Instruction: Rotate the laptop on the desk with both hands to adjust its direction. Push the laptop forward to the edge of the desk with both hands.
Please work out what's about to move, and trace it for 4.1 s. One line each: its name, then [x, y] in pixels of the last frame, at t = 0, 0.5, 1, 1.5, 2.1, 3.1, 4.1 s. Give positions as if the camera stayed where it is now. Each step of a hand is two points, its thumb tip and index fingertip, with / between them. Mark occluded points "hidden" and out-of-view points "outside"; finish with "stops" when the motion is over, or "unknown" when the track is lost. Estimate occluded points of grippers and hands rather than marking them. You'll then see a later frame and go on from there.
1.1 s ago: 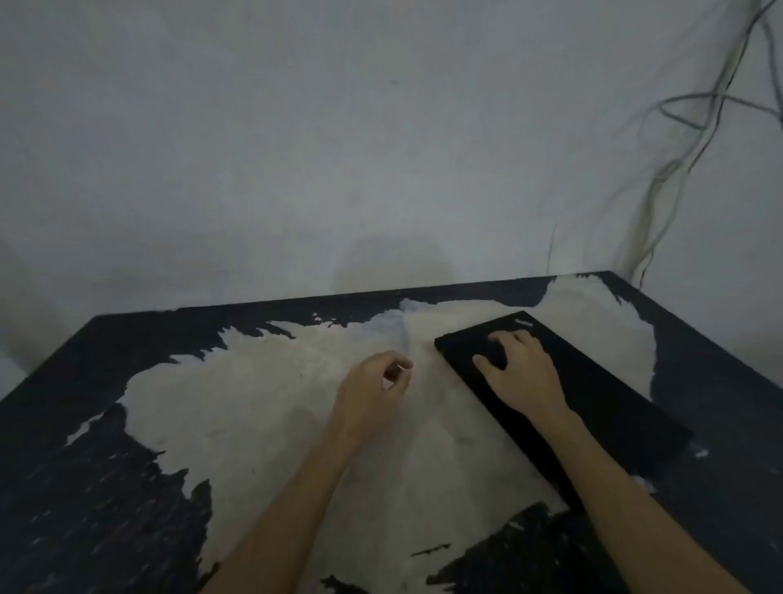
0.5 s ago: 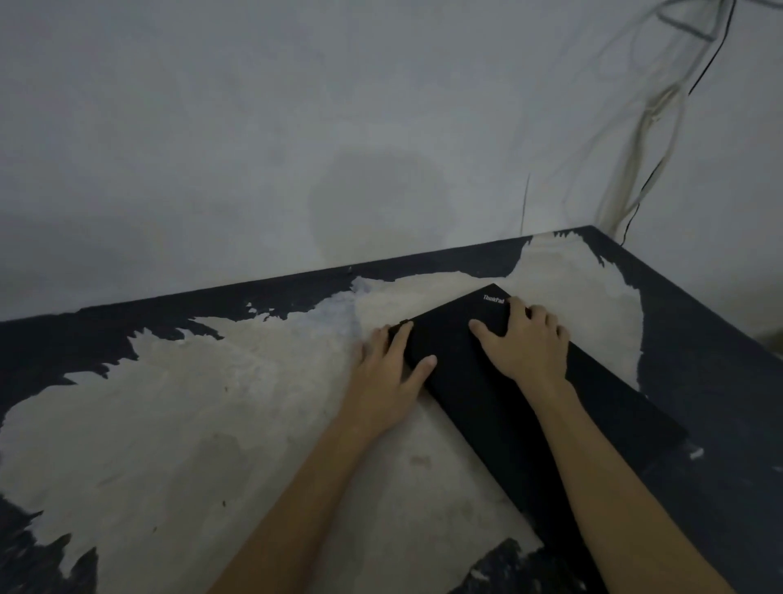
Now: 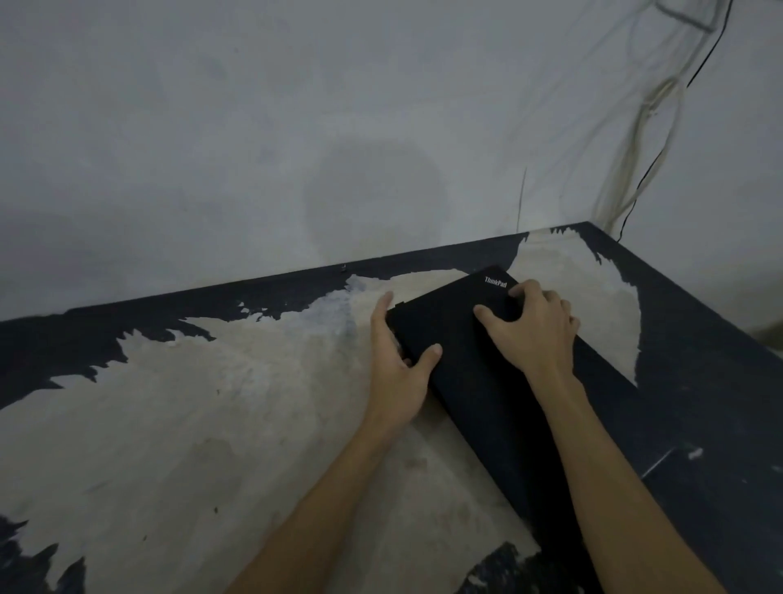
black ThinkPad laptop: [526, 398] [521, 399] [400, 422] [248, 514] [224, 440] [251, 371] [283, 335]
left hand: [435, 346]/[395, 294] [405, 326]/[391, 309] [307, 306]/[323, 293] [234, 330]/[256, 311] [148, 306]/[164, 323] [121, 374]/[149, 365] [195, 342]/[202, 355]
right hand: [479, 307]/[511, 296] [475, 301]/[513, 285] [403, 299]/[440, 268] [227, 309]/[307, 343] [315, 224]/[360, 288] [344, 306]/[358, 289] [351, 312]/[372, 293]

